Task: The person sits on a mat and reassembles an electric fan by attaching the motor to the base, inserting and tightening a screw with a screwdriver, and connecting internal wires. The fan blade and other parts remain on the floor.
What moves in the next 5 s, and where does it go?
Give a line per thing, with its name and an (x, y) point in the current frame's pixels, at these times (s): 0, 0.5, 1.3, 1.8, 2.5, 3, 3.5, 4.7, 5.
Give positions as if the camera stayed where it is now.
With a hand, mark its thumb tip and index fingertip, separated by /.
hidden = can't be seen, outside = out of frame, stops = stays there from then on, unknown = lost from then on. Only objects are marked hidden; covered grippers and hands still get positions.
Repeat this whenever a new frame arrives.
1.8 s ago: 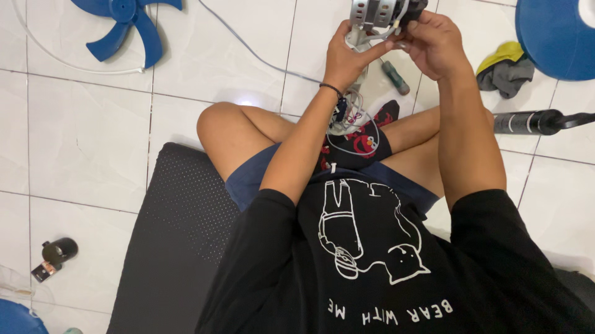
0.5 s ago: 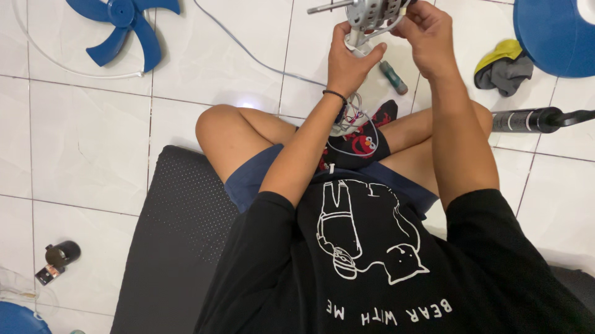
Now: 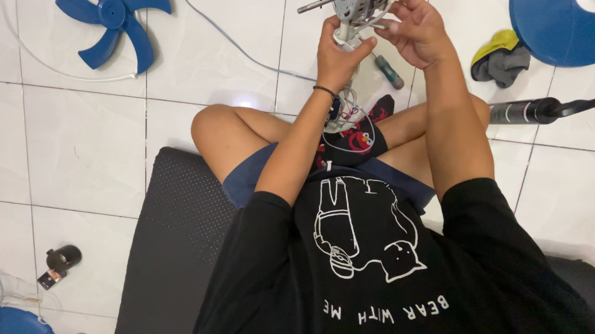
fan motor with white neck housing: (358, 14) (359, 13) outside (335, 15) (338, 12) (336, 20) (320, 37) (311, 56) (323, 60)
left hand: (373, 40)/(348, 20) (361, 39)/(341, 6) (329, 9)/outside (326, 28)/(338, 22) (356, 26)/(326, 17) (348, 47)/(326, 11) outside (303, 27)/(319, 6) (322, 34)/outside
right hand: (397, 28)/outside (391, 11)/outside (372, 36)/(365, 18) (377, 38)/(378, 28) (368, 27)/(369, 13) (361, 27)/(349, 22) (346, 38)/(333, 41) (339, 52)/(334, 33) (361, 51)/(355, 41)

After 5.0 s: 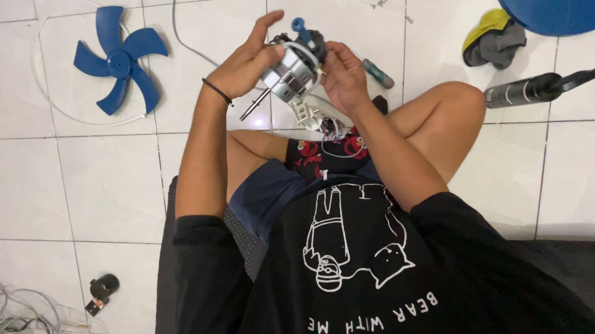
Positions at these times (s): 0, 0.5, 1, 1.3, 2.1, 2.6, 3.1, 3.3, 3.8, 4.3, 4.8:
fan motor with white neck housing: (293, 72) (307, 71) (299, 64) (294, 61) (291, 52) (296, 58) (311, 49) (306, 50) (252, 65) (240, 71) (241, 82)
left hand: (281, 51)/(280, 14) (309, 91)/(291, 36) (298, 95)/(291, 44) (279, 90)/(282, 41) (287, 73)/(276, 31) (293, 90)/(287, 37) (311, 81)/(294, 24) (307, 80)/(288, 25) (273, 81)/(225, 34) (256, 76)/(223, 46) (252, 88)/(231, 69)
right hand: (332, 56)/(324, 48) (336, 91)/(341, 80) (315, 103)/(317, 99) (303, 97)/(307, 96) (292, 83)/(297, 86) (305, 90)/(315, 83) (318, 69)/(323, 57) (316, 71)/(317, 61) (277, 93)/(273, 71) (271, 97)/(261, 78) (277, 101)/(270, 84)

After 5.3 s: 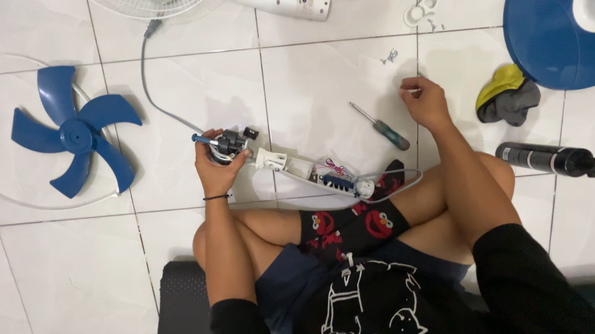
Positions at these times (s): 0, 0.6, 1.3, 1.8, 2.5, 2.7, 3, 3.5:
fan motor with white neck housing: (232, 148) (240, 139) (244, 132) stops
small silver screw: (413, 91) (399, 64) hidden hidden hidden hidden hidden hidden
left hand: (247, 151)/(218, 133) (246, 140)/(223, 129) (257, 132)/(227, 122) (258, 131)/(233, 112) stops
right hand: (402, 92)/(404, 84) (392, 68)/(397, 59) (393, 71)/(395, 55) (396, 71)/(399, 64) (387, 80)/(390, 69) (385, 81)/(390, 70) (385, 81)/(390, 73) (397, 76)/(398, 61)

